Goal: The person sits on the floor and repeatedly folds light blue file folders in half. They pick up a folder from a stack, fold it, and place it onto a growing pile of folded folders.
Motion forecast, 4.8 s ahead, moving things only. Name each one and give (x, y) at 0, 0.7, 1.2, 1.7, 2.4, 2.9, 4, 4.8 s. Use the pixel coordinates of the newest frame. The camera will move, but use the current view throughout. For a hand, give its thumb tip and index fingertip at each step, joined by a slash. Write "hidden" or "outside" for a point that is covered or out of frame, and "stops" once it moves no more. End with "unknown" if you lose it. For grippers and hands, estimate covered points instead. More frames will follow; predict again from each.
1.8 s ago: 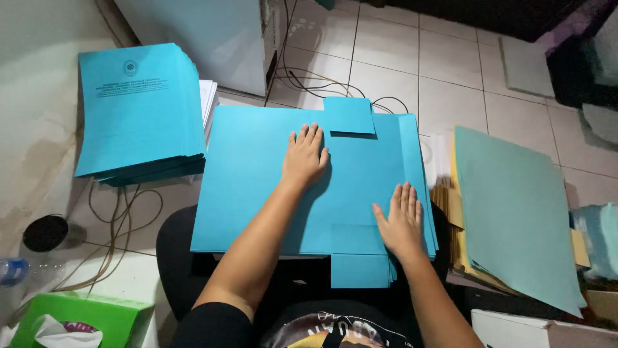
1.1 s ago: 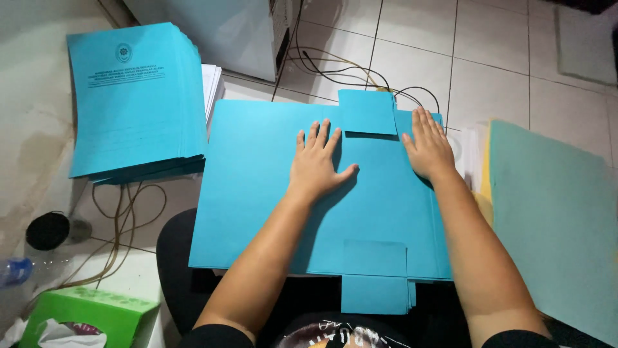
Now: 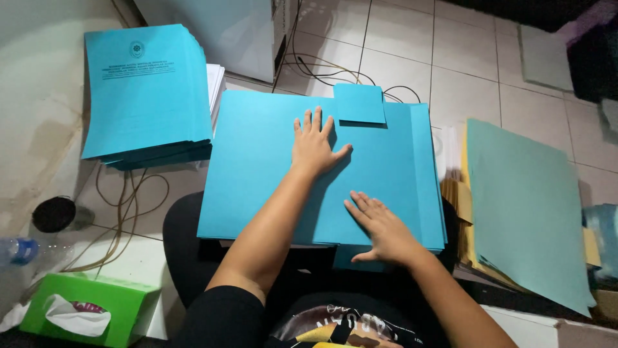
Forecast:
light blue file folder: (320, 169) (321, 167) (323, 168) (323, 168) (261, 162) stops
light blue file folder: (137, 89) (137, 89) (137, 89) (137, 89) (137, 89) (137, 89) (144, 91) (147, 108)
left hand: (350, 147)/(330, 119) (337, 138)/(329, 118) (332, 133)/(325, 114) (333, 136)/(321, 110) (340, 184)/(334, 157) (336, 113)/(324, 91) (201, 145)/(187, 121) (198, 158)/(188, 135)
right hand: (352, 264)/(344, 203) (347, 120)/(355, 99) (331, 101)/(336, 84) (390, 158)/(405, 139) (390, 169)/(405, 149) (392, 170)/(407, 150) (294, 183)/(298, 154) (292, 183)/(297, 153)

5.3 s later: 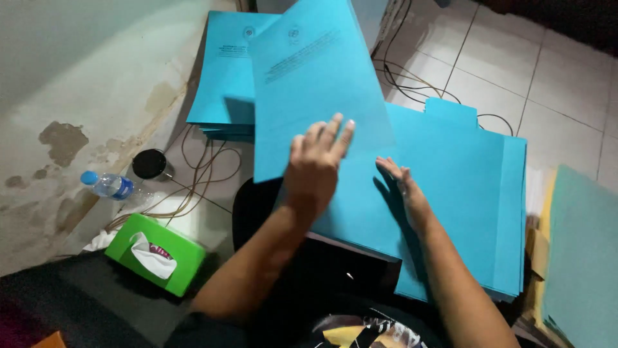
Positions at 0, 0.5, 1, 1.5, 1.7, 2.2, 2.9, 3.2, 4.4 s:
light blue file folder: (319, 92) (456, 201) (459, 198) (458, 198) (458, 198) (458, 197) (462, 187) (431, 185) (410, 184)
left hand: (342, 145)/(352, 124) (403, 194)/(410, 171) (394, 195)/(403, 165) (395, 201)/(402, 169) (394, 201)/(401, 169) (392, 201)/(399, 169) (393, 193)/(401, 169) (387, 188)/(400, 170) (421, 152)/(418, 138)
right hand: (409, 167)/(382, 160) (494, 235)/(510, 214) (489, 235)/(510, 211) (488, 232)/(509, 210) (488, 233)/(510, 213) (487, 231)/(512, 208) (508, 217)/(496, 202) (399, 199)/(401, 176) (428, 191)/(450, 175)

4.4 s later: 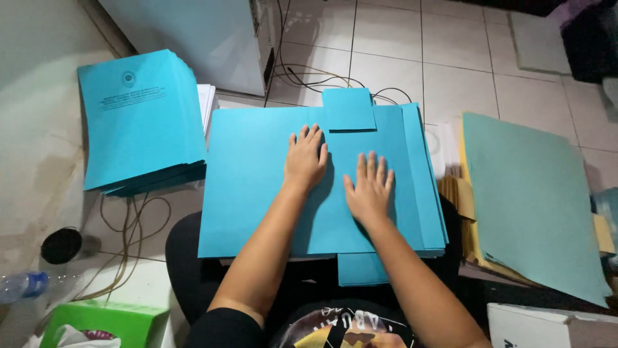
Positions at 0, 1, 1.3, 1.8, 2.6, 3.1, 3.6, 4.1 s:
right hand: (345, 179)/(361, 157) (378, 116)/(391, 100) (369, 150)/(381, 121) (393, 238)/(392, 183) (339, 148)/(360, 141) (333, 111)/(339, 105) (387, 152)/(397, 130) (393, 204)/(401, 179)

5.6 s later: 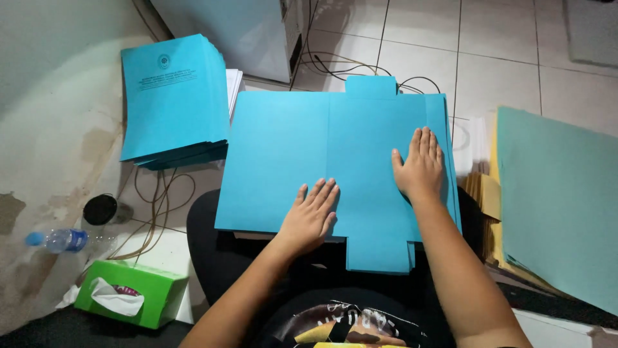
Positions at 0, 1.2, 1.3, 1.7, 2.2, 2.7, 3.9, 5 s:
left hand: (334, 215)/(337, 189) (357, 139)/(357, 116) (352, 163)/(357, 140) (342, 161)/(345, 139) (343, 162)/(341, 138) (333, 157)/(326, 131) (327, 96)/(318, 79) (220, 138)/(206, 123)
right hand: (393, 152)/(418, 132) (394, 154)/(420, 132) (394, 154)/(419, 133) (351, 229)/(353, 194) (370, 120)/(394, 101) (333, 118)/(351, 95) (391, 146)/(421, 128) (292, 168)/(295, 141)

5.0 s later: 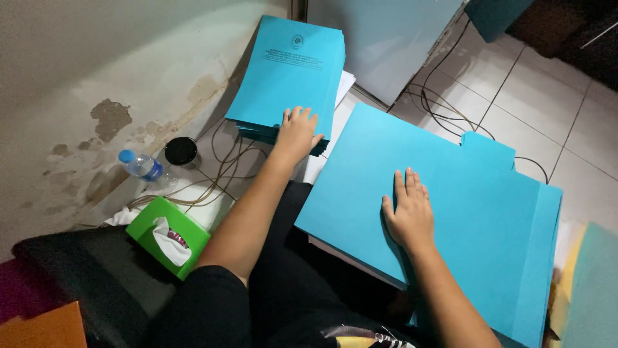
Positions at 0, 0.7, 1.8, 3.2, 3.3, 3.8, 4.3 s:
light blue file folder: (288, 75) (288, 74) (475, 214) (471, 233) (471, 233) (473, 234) (482, 233)
left hand: (320, 136)/(315, 118) (309, 129)/(310, 128) (460, 320)/(487, 293) (421, 233)/(431, 195) stops
right hand: (384, 198)/(397, 174) (384, 198)/(397, 173) (504, 248)/(512, 232) (514, 269)/(531, 250) (514, 268)/(531, 250) (515, 266)/(536, 251) (573, 263)/(551, 240)

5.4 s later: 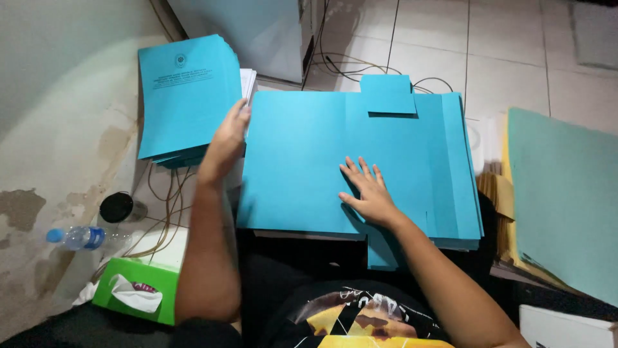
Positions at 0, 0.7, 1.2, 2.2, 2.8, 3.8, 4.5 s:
left hand: (247, 110)/(246, 101) (356, 133)/(356, 113) (361, 131)/(357, 113) (371, 129)/(355, 107) (369, 128)/(356, 109) (360, 132)/(359, 112) (359, 132)/(353, 111)
right hand: (338, 197)/(339, 167) (357, 178)/(370, 150) (411, 187)/(435, 169) (413, 113)/(426, 91) (422, 223)/(418, 172) (361, 133)/(382, 127) (375, 105)/(390, 87)

